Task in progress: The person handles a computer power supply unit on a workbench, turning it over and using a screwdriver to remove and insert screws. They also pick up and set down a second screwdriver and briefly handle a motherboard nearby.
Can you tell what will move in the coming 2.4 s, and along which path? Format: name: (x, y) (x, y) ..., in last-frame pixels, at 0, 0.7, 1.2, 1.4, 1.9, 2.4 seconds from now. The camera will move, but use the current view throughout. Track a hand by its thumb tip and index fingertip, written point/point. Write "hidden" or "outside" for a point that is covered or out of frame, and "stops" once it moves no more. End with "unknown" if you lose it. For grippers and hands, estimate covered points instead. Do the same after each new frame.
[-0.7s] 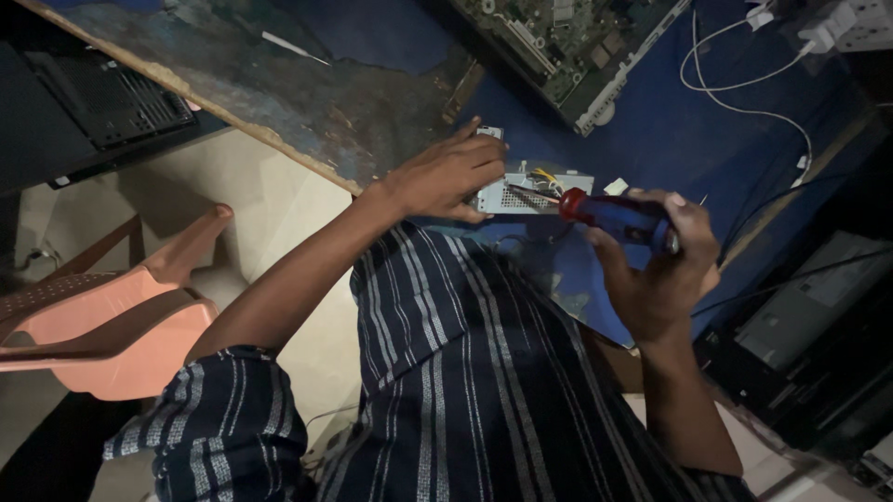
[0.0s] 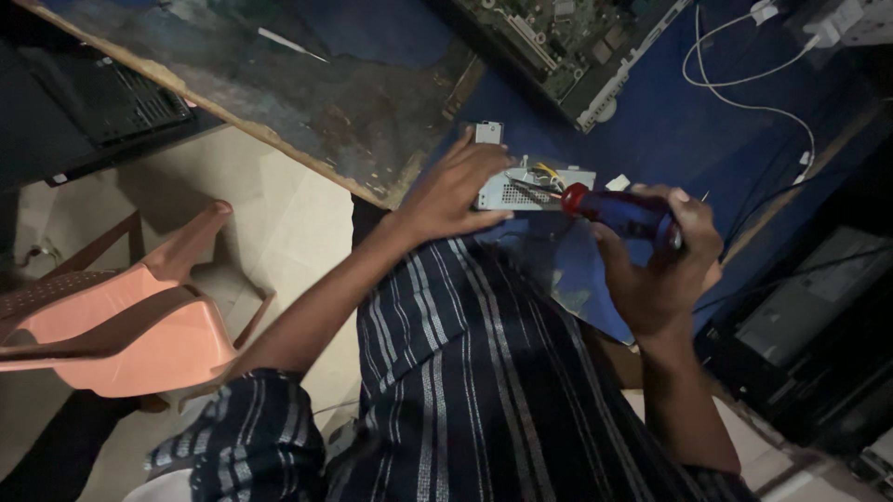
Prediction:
screwdriver with blue and red handle: (614, 211) (719, 253) (748, 301) (748, 305) (746, 309) (734, 286)
left hand: (505, 216)/(511, 164) (512, 182)/(514, 173) (541, 230)/(543, 215) (540, 233)/(543, 221) (545, 238)/(548, 226) (538, 231)/(534, 224)
right hand: (589, 218)/(674, 194) (717, 266)/(837, 263) (753, 323)/(860, 325) (753, 333)/(853, 328) (744, 331)/(849, 334) (728, 295)/(846, 299)

